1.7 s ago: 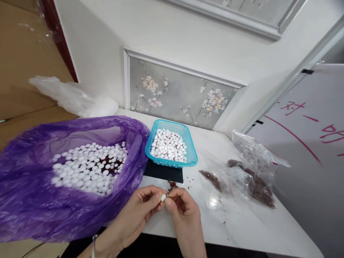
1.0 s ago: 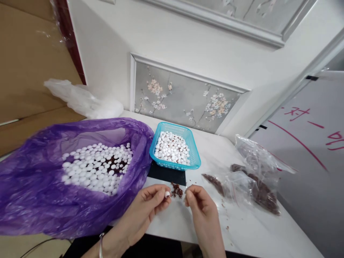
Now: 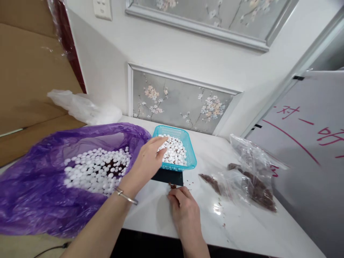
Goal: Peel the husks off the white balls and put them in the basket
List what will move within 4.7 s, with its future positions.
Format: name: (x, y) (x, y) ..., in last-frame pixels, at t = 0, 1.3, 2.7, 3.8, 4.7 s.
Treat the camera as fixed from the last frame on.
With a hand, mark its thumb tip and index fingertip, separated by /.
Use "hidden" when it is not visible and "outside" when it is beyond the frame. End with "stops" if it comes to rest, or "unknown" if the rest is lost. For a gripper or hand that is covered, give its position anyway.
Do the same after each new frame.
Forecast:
small white ball: hidden (124, 167) (163, 192) (162, 190) hidden
left hand: (165, 146)/(169, 137) (127, 171)/(127, 166) (163, 190)/(164, 189) (162, 190)/(164, 188) (154, 143)/(153, 130)
right hand: (174, 194)/(168, 196) (176, 196)/(173, 194) (168, 195)/(165, 200) (181, 188)/(180, 185) (179, 198)/(174, 200)

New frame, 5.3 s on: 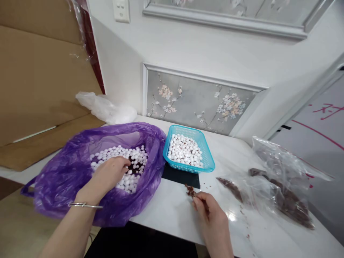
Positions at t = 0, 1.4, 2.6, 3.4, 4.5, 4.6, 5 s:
small white ball: hidden (181, 193) (183, 194) (174, 192) hidden hidden hidden
left hand: (126, 167)/(131, 167) (182, 190)/(182, 196) (186, 197)/(186, 192) (175, 195)/(176, 188) (134, 148)/(137, 144) (132, 160)/(136, 158) (130, 169)/(135, 170)
right hand: (196, 197)/(195, 201) (187, 196)/(185, 202) (195, 196)/(192, 196) (194, 198)/(190, 201) (199, 192)/(195, 192) (197, 193)/(194, 196) (199, 193)/(197, 197)

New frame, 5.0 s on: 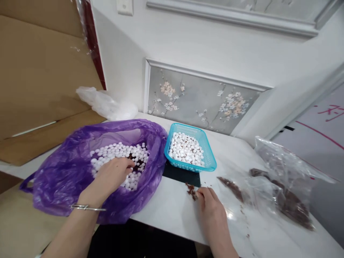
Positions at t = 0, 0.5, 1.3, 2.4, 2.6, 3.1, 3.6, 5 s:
small white ball: hidden (176, 182) (186, 190) (184, 194) (185, 193) (184, 193) (181, 189) hidden
left hand: (130, 167)/(134, 167) (176, 184)/(176, 179) (186, 191)/(188, 188) (185, 192)/(186, 193) (186, 192)/(186, 192) (186, 190)/(187, 193) (185, 192)/(184, 188) (133, 178)/(138, 179)
right hand: (200, 191)/(197, 196) (198, 190)/(194, 191) (196, 196)/(191, 196) (186, 196)/(185, 202) (186, 195)/(185, 200) (188, 194)/(191, 193) (206, 194)/(203, 195) (203, 201)/(199, 201)

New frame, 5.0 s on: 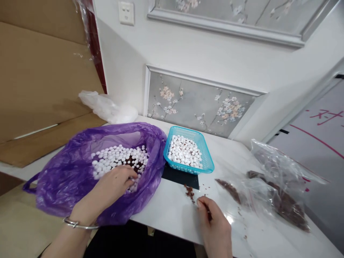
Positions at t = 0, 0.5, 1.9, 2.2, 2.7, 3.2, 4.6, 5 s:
small white ball: hidden (163, 177) (184, 199) (184, 199) (185, 196) (183, 199) hidden hidden
left hand: (133, 179)/(139, 181) (163, 178)/(164, 175) (185, 197)/(185, 200) (186, 196)/(185, 202) (185, 194)/(186, 194) (186, 202)/(185, 197) (133, 175)/(135, 181) (135, 171)/(135, 176)
right hand: (202, 203)/(198, 203) (199, 202)/(196, 202) (189, 199)/(186, 206) (188, 197)/(189, 200) (201, 194)/(197, 197) (205, 196)/(201, 198) (200, 201)/(196, 202) (201, 202)/(197, 199)

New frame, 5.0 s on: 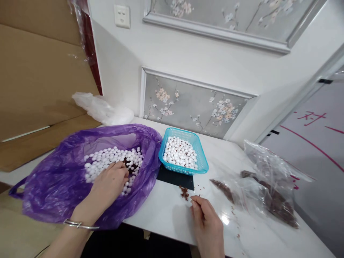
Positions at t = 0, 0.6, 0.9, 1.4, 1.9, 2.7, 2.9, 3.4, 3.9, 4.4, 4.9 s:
small white ball: hidden (175, 195) (176, 197) (176, 198) (177, 198) (173, 186) (184, 163) hidden hidden hidden hidden
left hand: (129, 173)/(129, 178) (177, 191)/(179, 197) (178, 191)/(179, 200) (178, 195)/(179, 199) (178, 196)/(177, 197) (177, 186)/(178, 184) (186, 164)/(189, 161) (148, 145)/(150, 141) (134, 149)/(134, 146) (175, 190)/(178, 184) (180, 192)/(181, 186)
right hand: (195, 203)/(191, 201) (186, 203)/(183, 204) (184, 201)/(180, 206) (184, 202)/(179, 207) (181, 201)/(177, 206) (188, 195)/(184, 189) (188, 196)/(185, 189) (186, 196)/(183, 191) (188, 198)/(183, 199) (191, 196)/(184, 194) (192, 195)/(190, 194)

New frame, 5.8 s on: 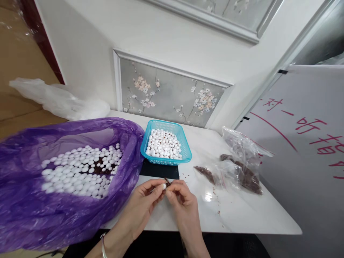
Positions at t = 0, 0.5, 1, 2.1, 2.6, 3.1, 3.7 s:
left hand: (164, 186)/(165, 183) (167, 188)/(167, 185) (164, 186)/(164, 181) (169, 154)/(169, 139) (119, 154)/(119, 149) (125, 154)/(127, 152) (166, 188)/(166, 183)
right hand: (168, 190)/(166, 194) (169, 191)/(168, 195) (187, 184)/(183, 184) (168, 187)/(168, 186) (169, 187)/(166, 187) (172, 188)/(169, 191) (175, 185)/(175, 180)

